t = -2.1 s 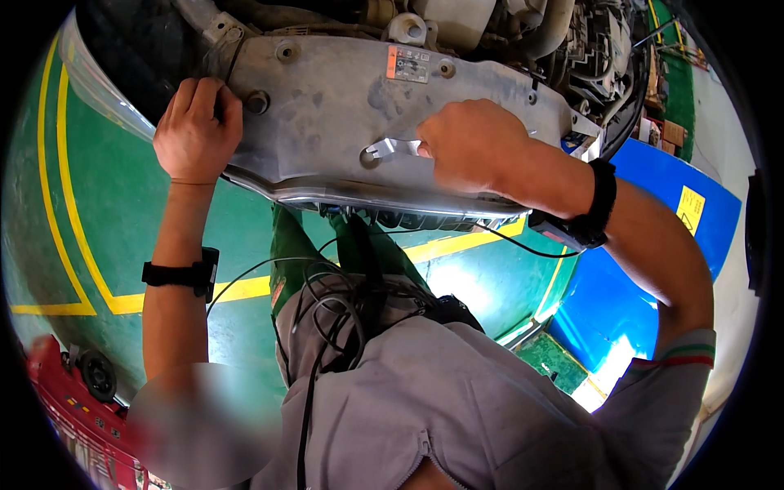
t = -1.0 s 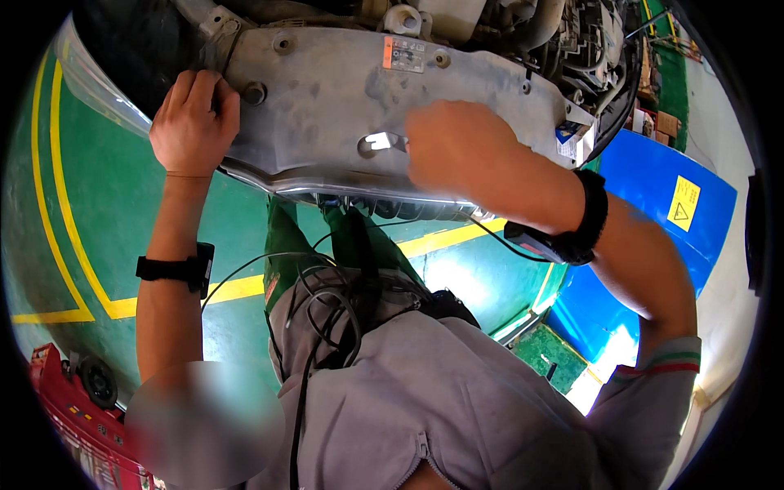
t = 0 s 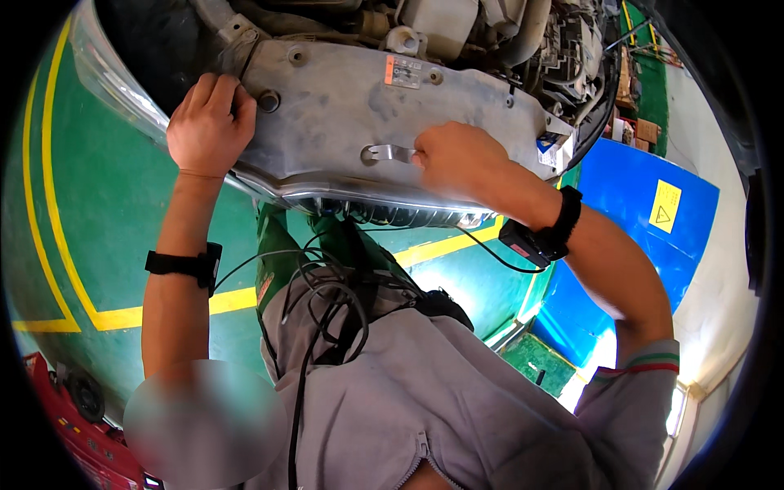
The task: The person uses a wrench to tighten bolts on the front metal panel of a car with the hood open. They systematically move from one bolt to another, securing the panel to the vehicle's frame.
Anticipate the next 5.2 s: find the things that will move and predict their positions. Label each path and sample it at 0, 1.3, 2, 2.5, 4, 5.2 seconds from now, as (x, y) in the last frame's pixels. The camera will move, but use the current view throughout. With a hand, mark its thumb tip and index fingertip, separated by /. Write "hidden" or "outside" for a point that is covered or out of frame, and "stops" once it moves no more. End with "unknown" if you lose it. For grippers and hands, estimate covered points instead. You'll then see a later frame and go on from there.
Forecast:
flat metal forked pry tool: (413, 156) (412, 157) (390, 193) (408, 212) (401, 184) (397, 197)
left hand: (240, 88)/(236, 90) (231, 86)/(228, 92) (358, 163)/(369, 144) (355, 158)/(362, 149) stops
right hand: (425, 163)/(431, 164) (420, 158)/(423, 161) (398, 207)/(390, 218) (414, 226)/(401, 230) (391, 183)/(392, 194) (399, 199)/(386, 202)

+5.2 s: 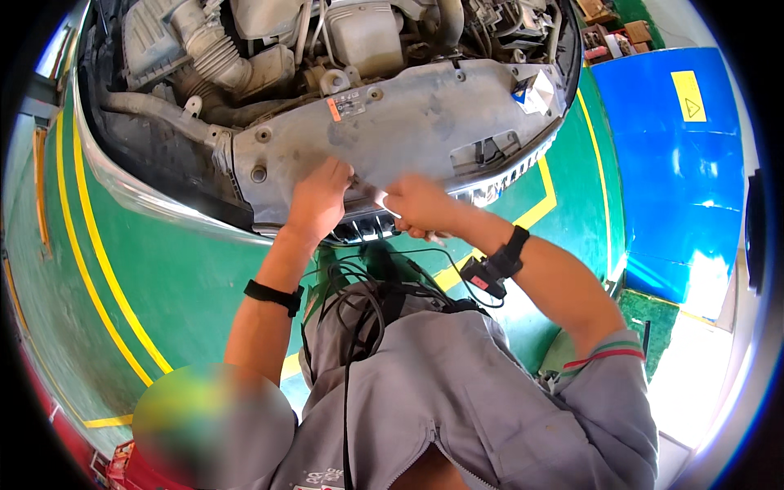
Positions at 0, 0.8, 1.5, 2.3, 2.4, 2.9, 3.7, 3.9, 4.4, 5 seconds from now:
flat metal forked pry tool: (387, 202) (384, 202) (443, 201) (510, 203) (513, 203) (530, 183) (553, 162) (521, 172) (489, 174) (482, 175)
small pale metal hand tool: hidden hidden hidden hidden hidden (447, 167) (460, 120) (380, 177) hidden hidden
black plastic push clip: (353, 180) (350, 177) (347, 174) (344, 171) (349, 168) (468, 130) hidden hidden hidden hidden
left hand: (345, 183)/(349, 175) (343, 179)/(346, 173) (336, 185)/(340, 176) (344, 177)/(343, 167) (353, 171)/(351, 162) (468, 134)/(467, 128) (466, 72)/(463, 67) (373, 121)/(369, 120) (375, 136)/(375, 132) (383, 139)/(380, 136)
right hand: (386, 202)/(382, 210) (382, 200)/(376, 211) (442, 205)/(430, 207) (508, 205)/(497, 206) (512, 205)/(501, 206) (530, 189)/(520, 183) (557, 166)/(545, 167) (525, 176)/(521, 184) (494, 178)/(495, 188) (487, 176)/(489, 183)

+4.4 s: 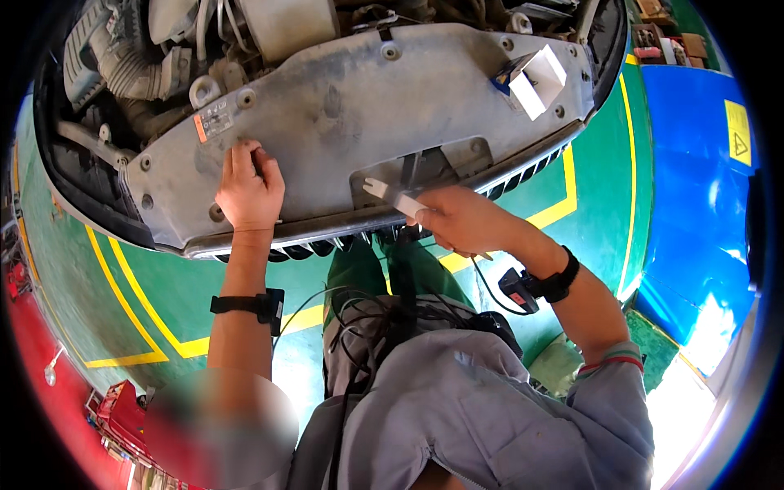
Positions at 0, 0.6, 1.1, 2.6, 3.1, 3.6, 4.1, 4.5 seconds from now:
flat metal forked pry tool: (414, 208) (410, 205) (411, 205) (410, 196) (423, 187) (409, 176) (413, 190) (403, 189)
right hand: (417, 217)/(424, 227) (412, 209)/(421, 217) (412, 210)/(439, 219) (412, 198)/(439, 215) (426, 195)/(455, 199) (412, 179)/(444, 180) (423, 196)/(444, 198) (407, 191)/(438, 200)

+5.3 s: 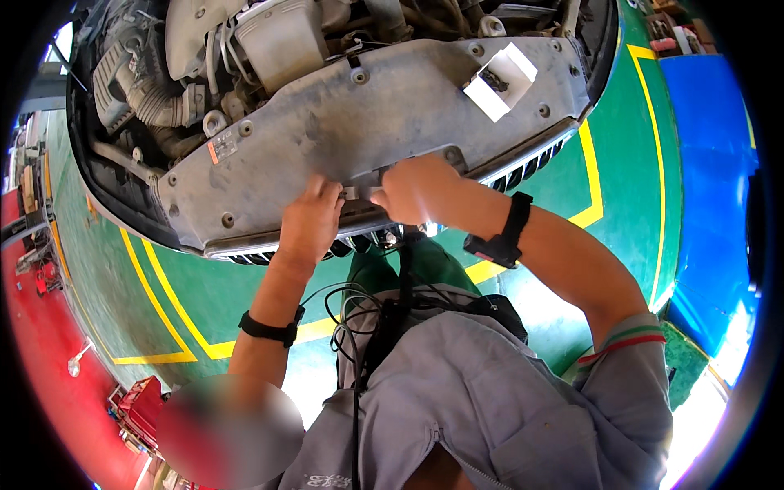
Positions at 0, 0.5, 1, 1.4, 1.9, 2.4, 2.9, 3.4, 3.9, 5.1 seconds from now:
flat metal forked pry tool: (375, 194) (371, 196) (385, 191) (373, 189) (390, 186) (385, 184) (385, 198) (501, 200) (510, 203) (424, 197)
small pale metal hand tool: hidden hidden hidden hidden hidden hidden hidden hidden (422, 128) (296, 189)
black plastic push clip: (341, 194) hidden hidden hidden hidden hidden hidden (399, 136) hidden hidden
left hand: (340, 201)/(337, 191) (338, 201)/(331, 191) (336, 200)/(331, 190) (339, 197)/(333, 188) (342, 193)/(339, 185) (343, 190)/(341, 180) (350, 190)/(342, 182) (406, 135)/(398, 124) (433, 67)/(436, 54) (290, 137)/(288, 134)
right hand: (378, 199)/(404, 194) (378, 204)/(398, 202) (390, 201)/(413, 196) (378, 204)/(398, 196) (388, 196)/(416, 187) (383, 192)/(416, 187) (383, 208)/(414, 207) (500, 206)/(504, 221) (511, 216)/(504, 231) (418, 196)/(415, 189)

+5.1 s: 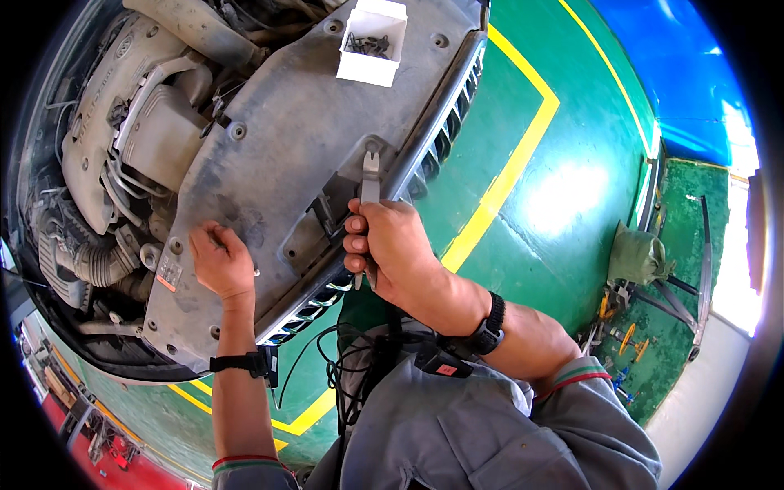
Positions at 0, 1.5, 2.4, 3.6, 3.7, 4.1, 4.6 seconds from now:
flat metal forked pry tool: (369, 208) (332, 207) (319, 197) (355, 212) (364, 208) (350, 209) (334, 209)
small pale metal hand tool: (255, 269) (256, 271) (294, 293) (310, 305) (311, 297) (306, 273) (298, 286)
left hand: (219, 227)/(216, 226) (222, 228)/(219, 225) (298, 234)/(291, 247) (344, 237)/(335, 241) (349, 232)/(336, 228) (337, 240)/(341, 207) (311, 216)/(309, 219)
right hand: (362, 212)/(355, 206) (337, 181)/(323, 197) (323, 173)/(309, 186) (350, 180)/(344, 188) (355, 179)/(349, 183) (332, 193)/(326, 194) (340, 170)/(326, 184)

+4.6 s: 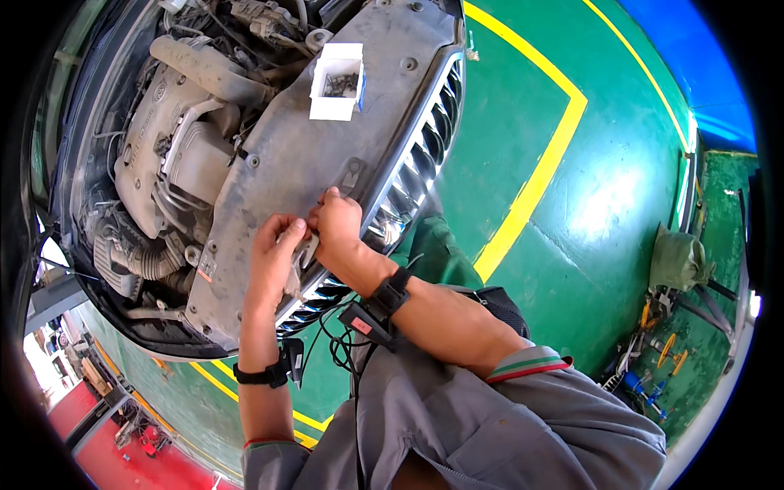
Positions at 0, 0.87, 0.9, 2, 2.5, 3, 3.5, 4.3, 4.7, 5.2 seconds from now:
flat metal forked pry tool: (325, 218) (323, 218) (323, 217) (340, 221) (368, 218) (389, 202) (390, 217) (353, 214) (341, 224) (358, 219)
small pale metal hand tool: (293, 276) (315, 290) (315, 290) (329, 306) (305, 246) hidden hidden hidden hidden hidden
left hand: (301, 223)/(304, 226) (299, 241)/(305, 253) (299, 241)/(306, 253) (329, 245)/(338, 263) (311, 189)/(301, 194) (349, 175)/(351, 157) (350, 173)/(348, 165) (325, 168)/(320, 164) stops
right hand: (332, 187)/(321, 199) (331, 189)/(318, 199) (331, 189)/(318, 199) (340, 206)/(329, 209) (363, 210)/(354, 224) (388, 199)/(393, 221) (384, 211)/(384, 233) (348, 194)/(342, 208) (344, 201)/(332, 214) (352, 196)/(345, 213)

